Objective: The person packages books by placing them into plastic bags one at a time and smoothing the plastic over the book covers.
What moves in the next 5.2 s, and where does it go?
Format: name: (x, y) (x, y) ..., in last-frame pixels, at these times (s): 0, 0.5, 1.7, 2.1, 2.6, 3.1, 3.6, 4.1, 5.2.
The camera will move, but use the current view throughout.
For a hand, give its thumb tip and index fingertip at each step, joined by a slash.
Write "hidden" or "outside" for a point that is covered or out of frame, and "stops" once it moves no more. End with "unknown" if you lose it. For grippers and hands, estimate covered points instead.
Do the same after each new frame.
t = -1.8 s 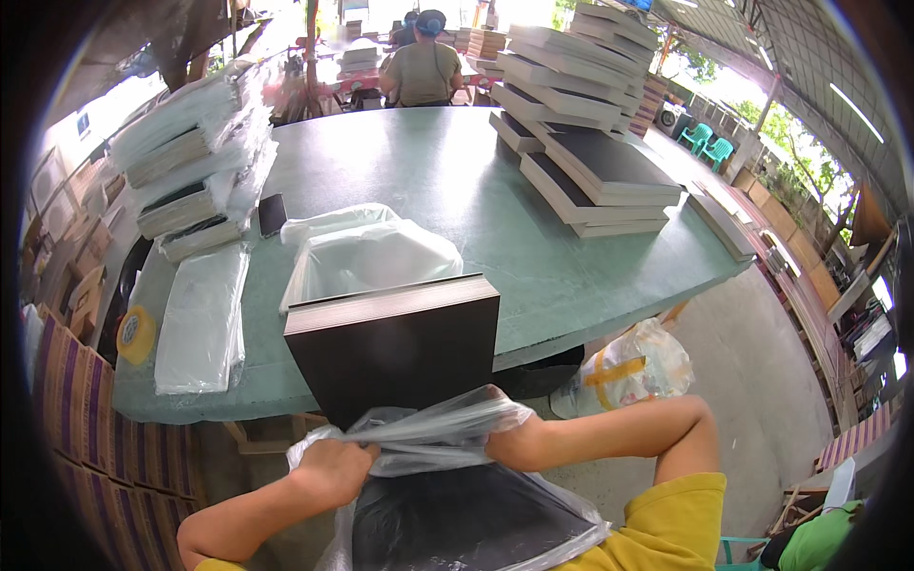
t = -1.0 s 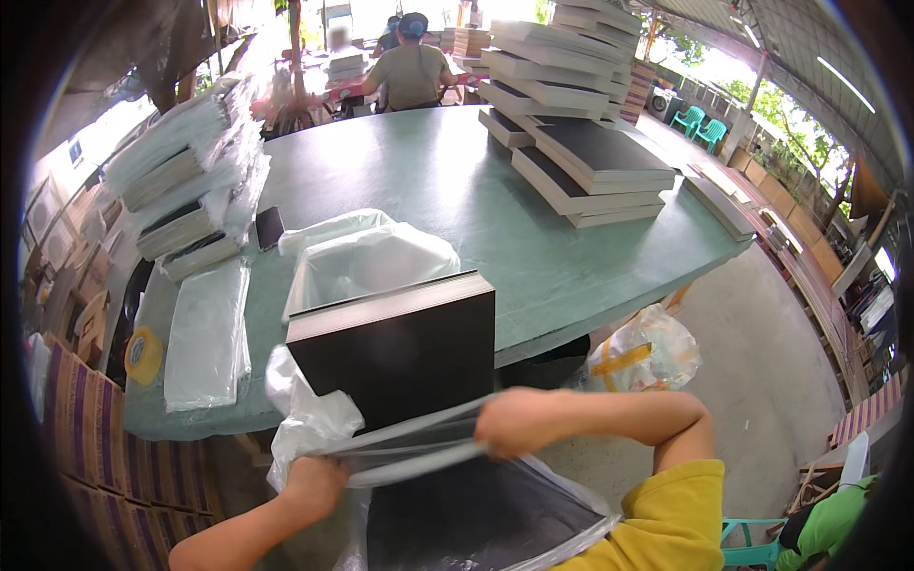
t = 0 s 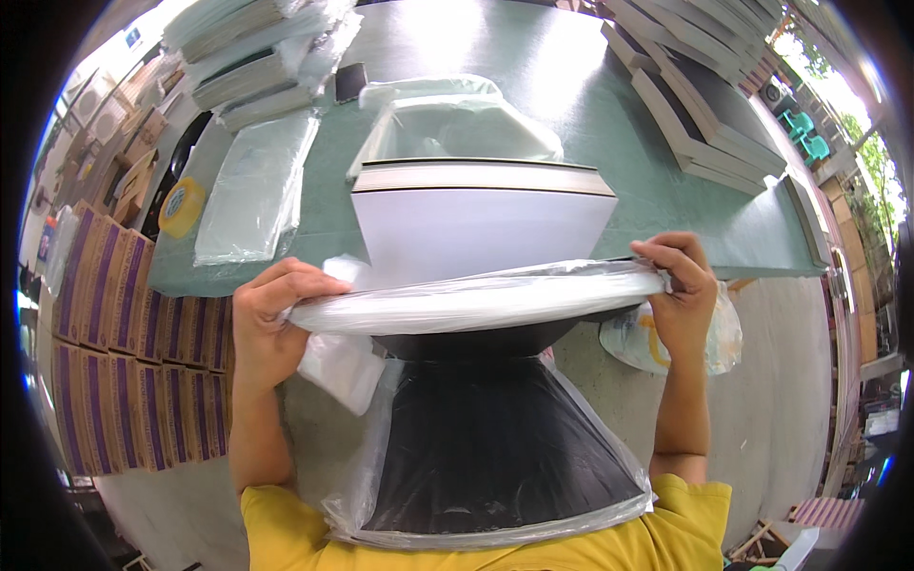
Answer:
black and white board: (478, 323) (477, 382) (471, 432) (486, 451) stops
clear plastic bag: (478, 300) (477, 387) (470, 437) (486, 455) stops
clear plastic bag: hidden hidden hidden hidden hidden (486, 338) (480, 317) (426, 318) (476, 354)
bunch of clear plastic bags: (340, 350) (367, 335) (494, 313) (452, 339) (460, 328) (382, 359) (384, 344) (293, 316) (328, 353)
left hand: (328, 307)/(339, 286) (388, 377)/(384, 375) (455, 306)/(432, 208) (411, 286)/(404, 278) (403, 300)/(392, 295) (337, 331)/(345, 332) (472, 360)/(457, 357) (397, 335)/(381, 315) (390, 398)/(376, 385)
right hand: (644, 284)/(637, 246) (548, 371)/(541, 361) (495, 347)/(481, 291) (527, 401)/(493, 352) (504, 368)/(503, 352) (574, 290)/(568, 296) (475, 327)/(478, 333) (487, 345)/(487, 337) (566, 386)/(562, 375)

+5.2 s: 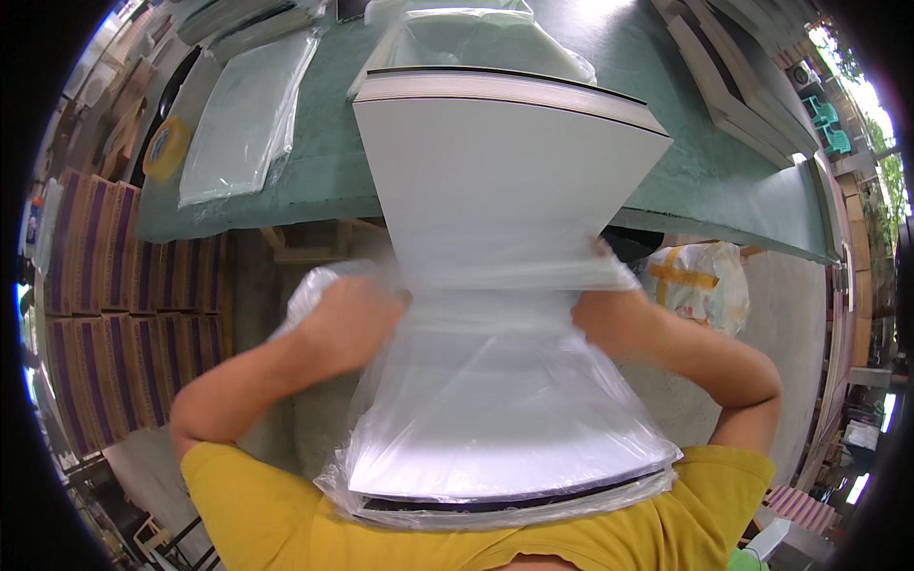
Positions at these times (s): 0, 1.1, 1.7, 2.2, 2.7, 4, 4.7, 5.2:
black and white board: (503, 188) (505, 350) (484, 390) (494, 421) stops
clear plastic bag: (493, 293) (505, 354) (485, 397) (495, 425) stops
bunch of clear plastic bags: (326, 288) (367, 277) (352, 325) (437, 292) (480, 289) (479, 315) (488, 291) (442, 282)
left hand: (394, 339)/(379, 324) (387, 297)/(401, 287) (386, 441)/(420, 418) (504, 235)/(492, 195) (454, 246)/(413, 164) (500, 302)/(487, 208) (495, 296)/(499, 241) (422, 310)/(417, 258)
right hand: (585, 334)/(581, 322) (585, 296)/(584, 294) (648, 379)/(619, 380) (508, 346)/(481, 302) (516, 343)/(508, 293) (505, 339)/(513, 329) (517, 266)/(510, 275) (558, 264)/(538, 273)

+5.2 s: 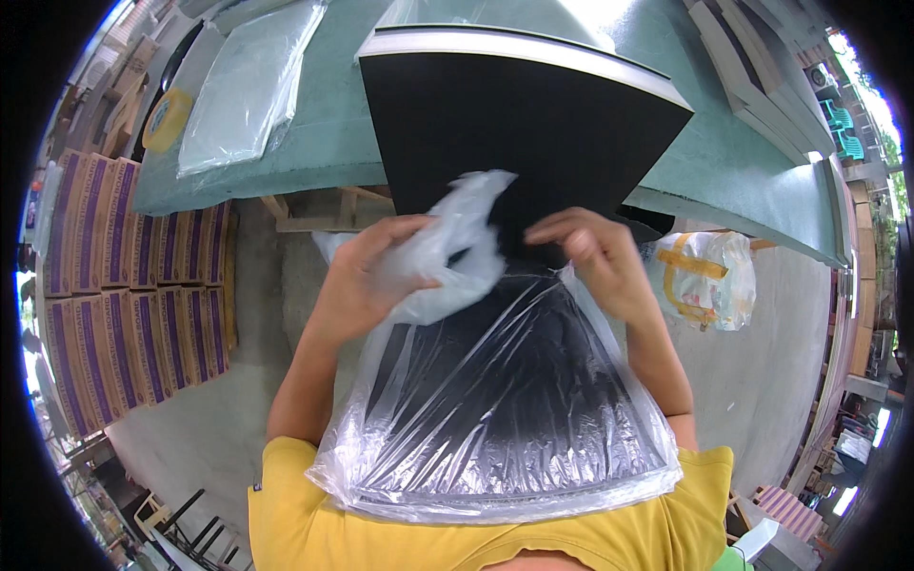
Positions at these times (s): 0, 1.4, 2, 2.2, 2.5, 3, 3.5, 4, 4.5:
black and white board: (514, 150) (514, 150) (514, 150) (514, 150) (514, 150) (514, 150) (514, 150) (501, 179) (505, 324)
clear plastic bag: hidden (562, 250) (472, 201) (511, 230) (560, 226) (457, 351) (535, 264) (508, 148) (505, 329)
bunch of clear plastic bags: (446, 254) (360, 236) (324, 242) (319, 256) (351, 259) (366, 284) (322, 259) (318, 210) (345, 242)
left hand: (423, 284)/(419, 228) (495, 255)/(478, 249) (321, 181)/(314, 173) (513, 316)/(516, 275) (507, 242)/(498, 243) (330, 396)/(368, 394) (384, 331)/(376, 317) (329, 131)/(362, 68) (392, 277)/(401, 273)
right hand: (570, 239)/(547, 248) (531, 240)/(534, 248) (609, 210)/(605, 251) (598, 237)/(603, 213) (596, 177)/(565, 191) (566, 358)/(564, 332) (653, 221)/(653, 196) (707, 200)/(696, 132) (582, 279)/(580, 278)

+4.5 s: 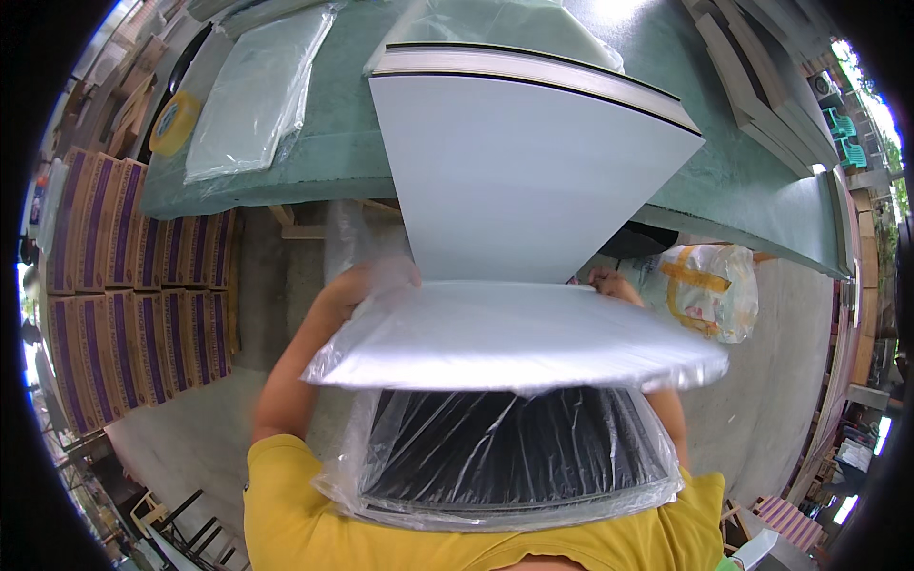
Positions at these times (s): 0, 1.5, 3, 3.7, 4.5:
black and white board: (511, 337) (502, 425) (512, 437) stops
clear plastic bag: (511, 343) (502, 432) (510, 442) stops
clear plastic bag: hidden hidden hidden (542, 247) (539, 281)
bunch of clear plastic bags: (357, 250) (382, 259) (513, 250) (455, 246) (321, 263)
left hand: (403, 287)/(411, 283) (507, 282)/(505, 262) (522, 291)/(526, 227) (529, 320)/(549, 227) (262, 256)/(263, 243)
right hand: (589, 296)/(587, 294) (510, 349)/(507, 321) (547, 301)/(564, 306) (555, 289)/(559, 287) (650, 266)/(637, 256)

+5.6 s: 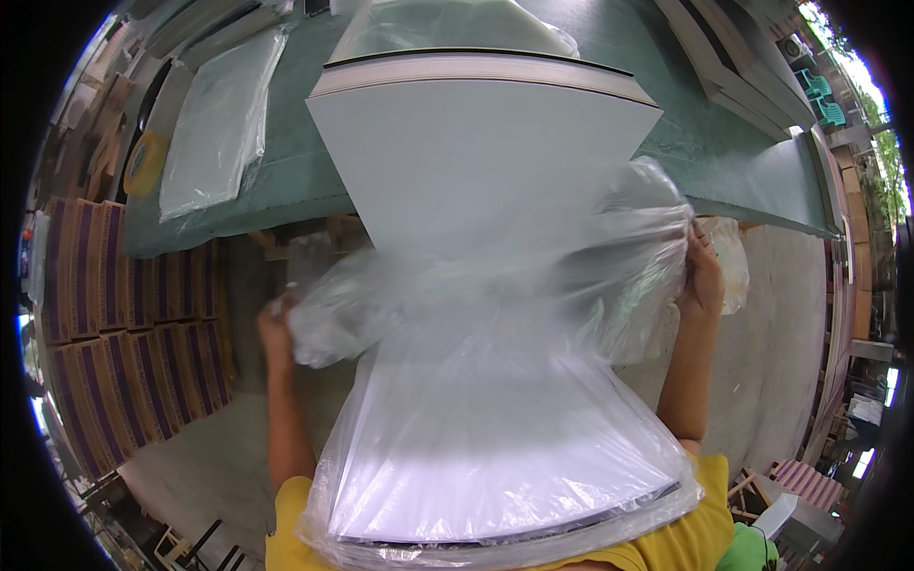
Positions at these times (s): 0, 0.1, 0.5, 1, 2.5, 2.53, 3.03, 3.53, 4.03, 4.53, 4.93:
black and white board: (478, 168) (478, 168) (478, 168) (478, 168) (478, 168) (478, 168) (478, 168) (480, 193) (487, 310) (498, 398) (502, 419)
clear plastic bag: (557, 271) (540, 299) (488, 338) (487, 320) (515, 313) (513, 311) (522, 261) (458, 152) (470, 299) (499, 406) (503, 425)
bunch of clear plastic bags: (336, 307) (311, 321) (309, 212) (322, 212) (263, 214) (253, 220) (339, 206) (350, 267) (293, 231) (346, 286) (340, 286)
left hand: (285, 301)/(288, 295) (245, 306)/(248, 299) (482, 297)/(474, 277) (495, 266)/(478, 261) (470, 364)/(480, 342) (466, 370)/(475, 349) (417, 290)/(412, 288) (309, 179)/(312, 80) (287, 294)/(316, 255) (365, 280)/(361, 258) (461, 378)/(464, 360)
right hand: (687, 226)/(672, 218) (659, 237)/(645, 232) (534, 253)/(532, 271) (516, 286)/(527, 289) (581, 238)/(592, 198) (582, 244)/(594, 205) (619, 320)/(623, 298) (680, 182)/(662, 101) (638, 269)/(604, 240) (577, 258)/(574, 245) (508, 366)/(486, 340)

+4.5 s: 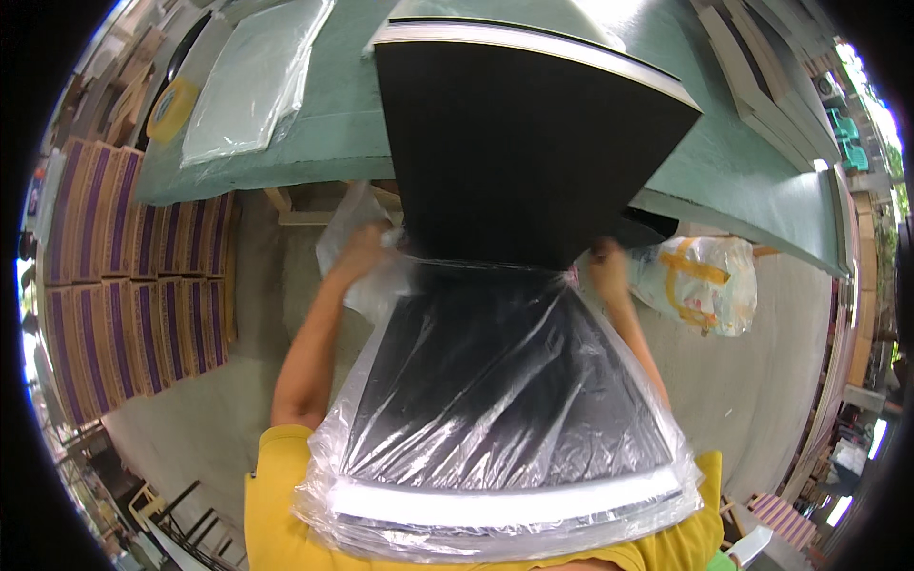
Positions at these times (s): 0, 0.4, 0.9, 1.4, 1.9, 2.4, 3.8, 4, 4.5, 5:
black and white board: (503, 385) (506, 403) (499, 393) stops
clear plastic bag: (503, 393) (507, 411) (499, 401) stops
clear plastic bag: hidden hidden hidden hidden (505, 281) (562, 244) (622, 213) (585, 188) (529, 342) (570, 267)
bunch of clear plastic bags: (364, 254) (362, 249) (440, 244) (463, 237) (398, 255) (398, 228) (374, 177) (344, 173) (401, 143) (363, 170)
left hand: (384, 251)/(383, 228) (473, 356)/(477, 339) (382, 89)/(397, 113) (489, 239)/(470, 237) (478, 243)/(460, 237) (516, 237)/(521, 209) (542, 297)/(539, 272) (513, 230)/(520, 227) (465, 300)/(508, 274) (443, 343)/(453, 340)
right hand: (596, 256)/(594, 243) (521, 350)/(501, 322) (537, 274)/(524, 257) (624, 197)/(608, 198) (534, 248)/(535, 239) (588, 217)/(569, 214) (717, 221)/(721, 128) (643, 153)/(607, 149) (538, 379)/(503, 361) (612, 267)/(594, 240)

